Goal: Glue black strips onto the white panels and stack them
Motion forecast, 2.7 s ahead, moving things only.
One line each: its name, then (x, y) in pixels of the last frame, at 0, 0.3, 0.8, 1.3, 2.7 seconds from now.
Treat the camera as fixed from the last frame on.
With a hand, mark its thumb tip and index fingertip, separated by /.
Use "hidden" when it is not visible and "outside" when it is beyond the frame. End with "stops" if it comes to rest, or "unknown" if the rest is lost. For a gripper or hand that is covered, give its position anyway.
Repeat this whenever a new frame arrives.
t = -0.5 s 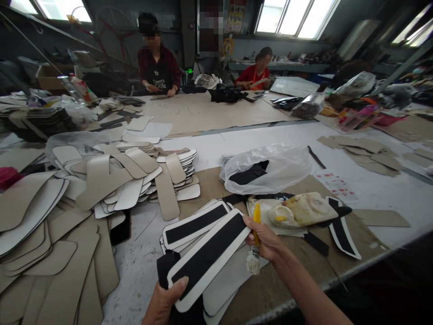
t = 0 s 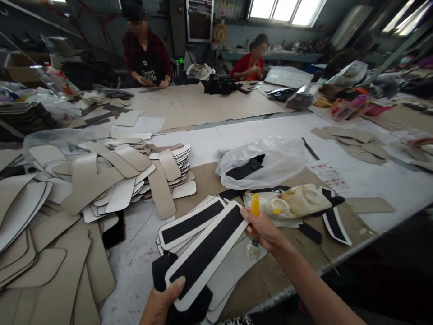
white panel with black strip: (206, 254) (202, 243) (186, 259) (197, 246) (193, 226)
yellow-handled glue brush: (254, 223) (255, 230) (246, 252) (251, 242) (206, 248)
bundle of black fabric strips: (176, 289) (168, 298) (188, 313) (170, 301) (154, 253)
left hand: (185, 274)/(180, 256) (177, 277)/(176, 287) (175, 267)/(168, 260) (160, 264)/(161, 268) (175, 246)/(175, 246)
right hand: (240, 207)/(247, 218) (241, 213)/(247, 223) (231, 236)/(234, 247) (236, 228)/(240, 238) (202, 238)/(194, 230)

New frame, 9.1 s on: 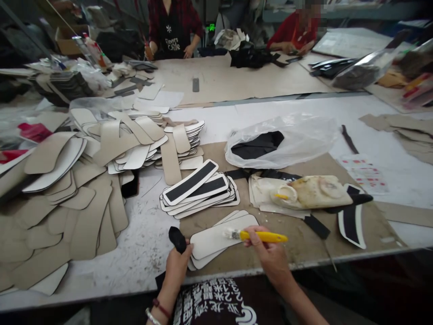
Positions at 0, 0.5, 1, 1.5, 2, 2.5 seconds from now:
yellow-handled glue brush: (257, 236) (217, 242) (254, 236) (263, 243) (224, 254) (233, 243)
left hand: (192, 244)/(190, 243) (190, 244)/(190, 247) (190, 243)/(189, 249) stops
right hand: (253, 232)/(248, 231) (216, 241)/(213, 241) (251, 236)/(247, 231) (259, 241)/(253, 232) (219, 253)/(214, 252) (230, 243)/(226, 239)

